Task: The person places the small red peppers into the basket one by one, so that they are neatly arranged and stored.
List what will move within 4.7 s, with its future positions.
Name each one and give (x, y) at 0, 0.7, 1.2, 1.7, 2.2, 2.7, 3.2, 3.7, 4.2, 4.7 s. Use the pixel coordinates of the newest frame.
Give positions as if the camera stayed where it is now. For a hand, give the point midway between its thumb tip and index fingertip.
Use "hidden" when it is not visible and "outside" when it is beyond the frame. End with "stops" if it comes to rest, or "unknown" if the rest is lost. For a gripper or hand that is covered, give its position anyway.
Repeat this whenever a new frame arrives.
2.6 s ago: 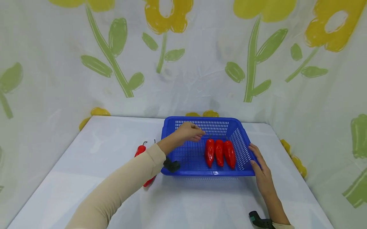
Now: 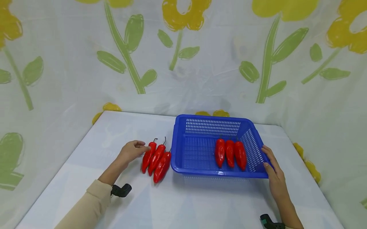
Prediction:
small red pepper: (149, 156) (148, 157) (146, 155) (148, 148) (160, 141) (174, 136) (186, 135) (196, 137) (201, 142) (205, 147)
left hand: (144, 148) (146, 154) (144, 152) (146, 144) (157, 137) (171, 133) (183, 131) (193, 133) (200, 139) (205, 143)

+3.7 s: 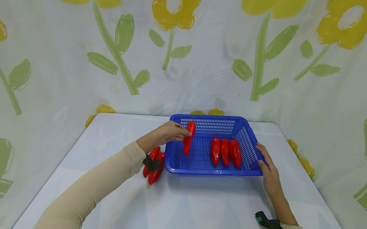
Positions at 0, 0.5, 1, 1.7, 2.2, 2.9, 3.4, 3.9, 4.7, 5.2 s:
small red pepper: (189, 137) (195, 142) (200, 147) (207, 151) stops
left hand: (188, 133) (194, 138) (200, 142) (207, 147) (202, 139) (194, 131) (178, 131) (164, 134) (148, 145) (148, 154)

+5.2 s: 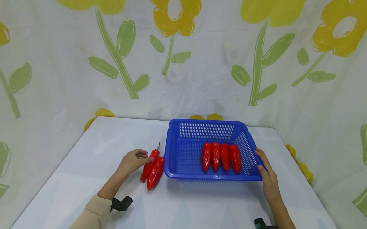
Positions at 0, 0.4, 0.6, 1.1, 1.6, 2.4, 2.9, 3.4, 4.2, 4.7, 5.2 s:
small red pepper: (150, 165) (150, 165) (148, 164) (148, 160) (153, 151) (175, 141) (184, 138) (192, 143) (197, 152) (198, 154) (198, 156)
left hand: (147, 158) (148, 162) (147, 162) (146, 157) (150, 146) (172, 137) (182, 134) (190, 141) (193, 145) (195, 148) (199, 143)

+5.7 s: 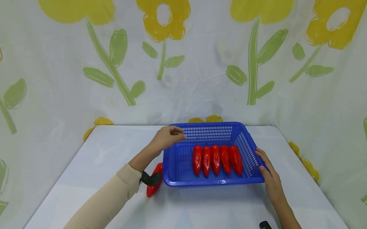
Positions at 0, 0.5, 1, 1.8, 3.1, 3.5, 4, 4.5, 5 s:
small red pepper: (155, 180) (155, 180) (155, 180) (155, 180) (149, 167) (152, 161) (161, 152) (172, 147) (179, 146)
left hand: (183, 135) (164, 137) (158, 147) (158, 167) (148, 160) (150, 152) (158, 143) (168, 139) (177, 139)

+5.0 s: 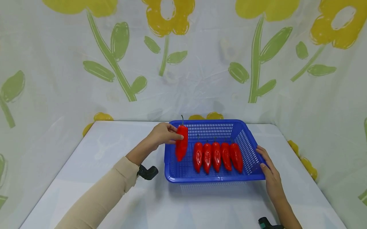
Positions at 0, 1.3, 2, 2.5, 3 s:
small red pepper: (182, 142) (187, 153) (188, 157) stops
left hand: (178, 135) (185, 144) (187, 148) (188, 145) (166, 133)

